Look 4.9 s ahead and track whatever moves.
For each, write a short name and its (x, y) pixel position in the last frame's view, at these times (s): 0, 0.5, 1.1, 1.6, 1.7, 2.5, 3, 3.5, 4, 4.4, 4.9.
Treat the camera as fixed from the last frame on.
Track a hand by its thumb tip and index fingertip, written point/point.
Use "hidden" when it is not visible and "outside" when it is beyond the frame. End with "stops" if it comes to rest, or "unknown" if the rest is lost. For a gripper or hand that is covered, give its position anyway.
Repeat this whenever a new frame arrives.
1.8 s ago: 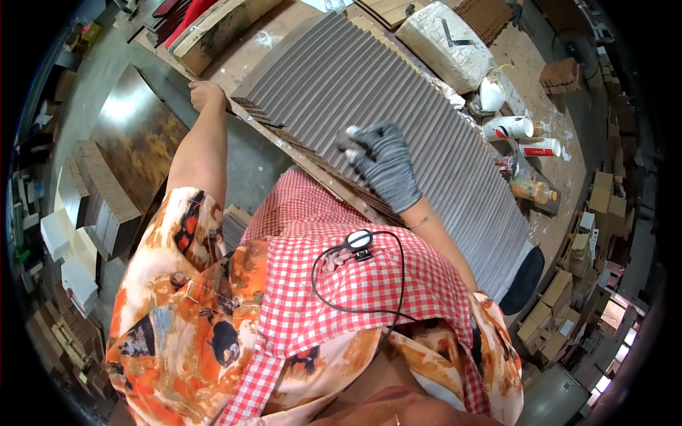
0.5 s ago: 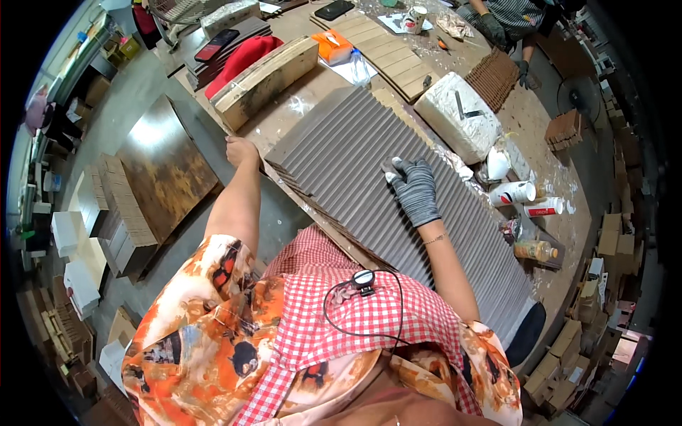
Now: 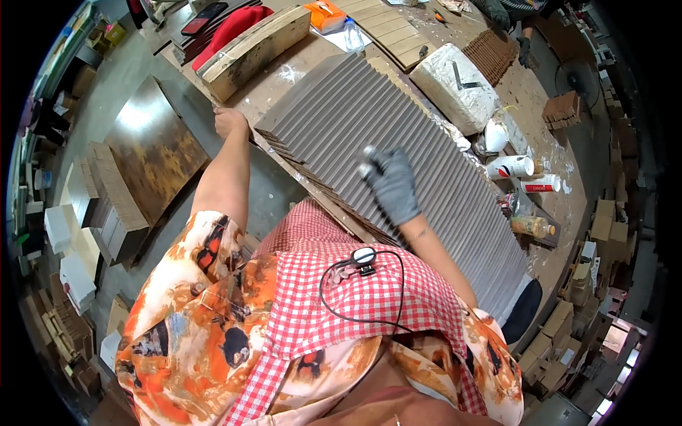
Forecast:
small grey sanding block: (364, 161) (334, 199) (392, 135) (419, 100) (424, 102) (394, 148) (401, 146) (411, 160) (446, 37) outside (433, 157)
left hand: (214, 109)/(226, 117) (215, 106)/(227, 117) (217, 107)/(229, 116) (217, 110)/(226, 116) (219, 106)/(228, 114) (217, 109)/(227, 115) (207, 110)/(204, 115) (225, 161)/(224, 158) (242, 210)/(240, 215) (201, 182)/(212, 186) (90, 351)/(68, 363)
right hand: (367, 164)/(370, 149) (342, 211)/(343, 189) (391, 141)/(398, 127) (418, 104)/(425, 96) (424, 106)/(431, 98) (393, 150)/(397, 142) (406, 155)/(407, 141) (429, 163)/(422, 154) (472, 44)/(462, 33) (520, 2)/outside (445, 154)/(432, 147)

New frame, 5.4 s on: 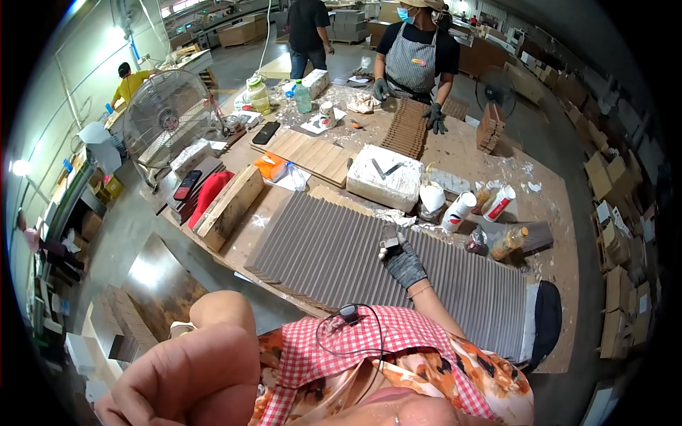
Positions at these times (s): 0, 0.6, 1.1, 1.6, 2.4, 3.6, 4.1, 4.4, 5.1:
small grey sanding block: (390, 242) (387, 238) (386, 238) (394, 239) (399, 239) (404, 245) (402, 247) (395, 242) (395, 233)
left hand: outside outside outside outside (153, 188)/(148, 177) (189, 188)/(190, 179) (192, 181)/(186, 166) (178, 224)/(174, 217) (206, 253)/(213, 263)
right hand: (400, 234)/(386, 236) (398, 233)/(384, 236) (398, 233)/(385, 237) (404, 233)/(389, 236) (411, 235)/(394, 237) (415, 242)/(395, 240) (414, 245)/(395, 243) (409, 242)/(391, 241) (407, 233)/(392, 234)

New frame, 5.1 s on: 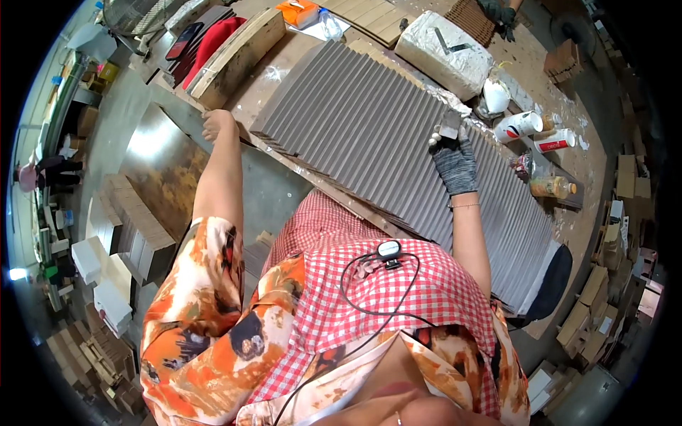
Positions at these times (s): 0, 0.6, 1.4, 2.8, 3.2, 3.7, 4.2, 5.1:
small grey sanding block: (451, 125) (381, 169) (376, 170) (378, 167) (380, 166) (439, 100) (412, 97) (390, 136)
right hand: (465, 130)/(447, 124) (380, 180)/(387, 154) (376, 185)/(383, 163) (377, 181)/(382, 160) (383, 177)/(386, 157) (440, 111)/(446, 99) (414, 103)/(419, 88) (391, 146)/(396, 127)

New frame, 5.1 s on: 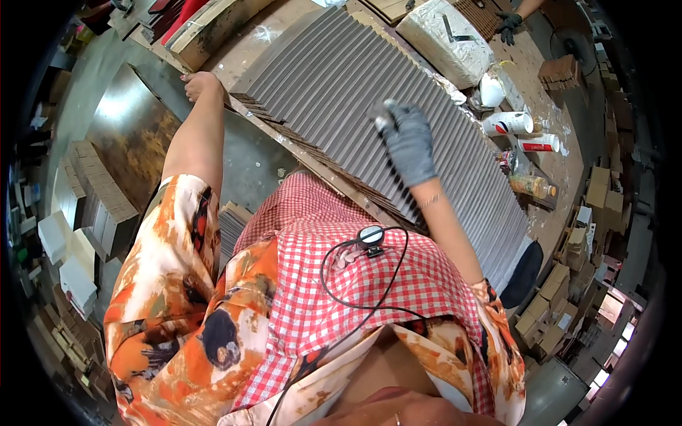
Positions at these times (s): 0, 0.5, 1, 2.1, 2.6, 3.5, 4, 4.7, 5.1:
small grey sanding block: (379, 113) (353, 166) (416, 76) (373, 183) (398, 145) (409, 136) (358, 96) (313, 144) (317, 143)
right hand: (379, 123)/(387, 104) (353, 179)/(356, 157) (414, 81)/(421, 70) (374, 193)/(380, 170) (398, 157)/(407, 134) (405, 149)/(409, 130) (359, 110)/(355, 93) (326, 157)/(317, 139) (329, 155)/(319, 139)

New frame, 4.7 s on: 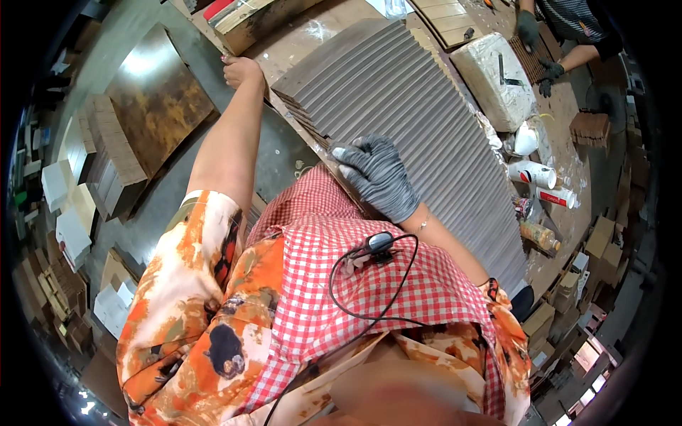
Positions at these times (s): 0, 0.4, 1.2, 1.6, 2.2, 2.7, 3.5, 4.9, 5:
small grey sanding block: (336, 152) (340, 151) (355, 166) (360, 163) (442, 80) (443, 76) (403, 125) (349, 134) (348, 156)
left hand: (223, 58)/(235, 68) (225, 58)/(236, 68) (224, 59)/(235, 68) (223, 59)/(234, 68) (225, 58)/(238, 67) (224, 57)/(236, 67) (221, 57)/(234, 68) (211, 56)/(224, 67) (206, 56)/(220, 66)
right hand: (346, 167)/(341, 148) (350, 166)/(343, 148) (362, 174)/(359, 156) (367, 171)/(363, 151) (439, 83)/(442, 77) (440, 77)/(445, 72) (404, 130)/(403, 115) (355, 140)/(359, 124) (352, 163)/(354, 145)

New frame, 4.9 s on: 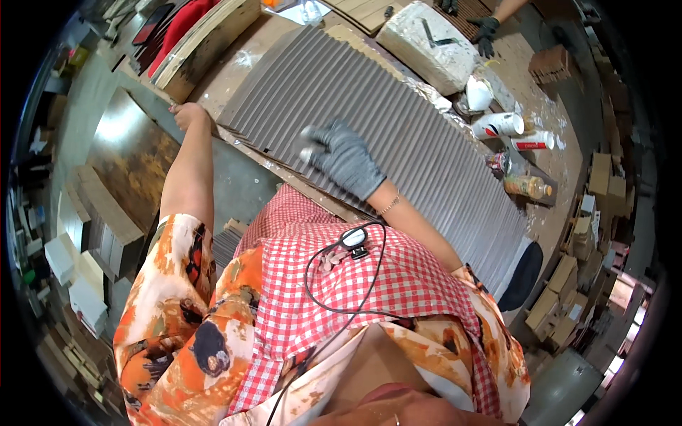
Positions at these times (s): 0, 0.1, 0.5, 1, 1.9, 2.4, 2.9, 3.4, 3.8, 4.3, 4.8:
small grey sanding block: (305, 144) (308, 164) (346, 174) (362, 160) (344, 145) (339, 143) stops
white Pepsi paper cup: (498, 126) (498, 126) (498, 126) (498, 126) (498, 126) (498, 126) (480, 118) (495, 100) (425, 75) (425, 92) (425, 92)
left hand: (171, 108)/(186, 115) (167, 109)/(182, 115) (162, 108)/(179, 115) (141, 156)/(148, 134) (334, 160)/(335, 141) (333, 161)/(332, 143) stops
right hand: (312, 147)/(312, 132) (314, 169)/(312, 152) (353, 181)/(347, 159) (369, 168)/(363, 145) (353, 153)/(352, 134) (481, 113)/(492, 104) (483, 109)/(504, 101) (515, 102)/(532, 104) (445, 85)/(445, 81) (474, 109)/(478, 106) (477, 117)/(473, 114)

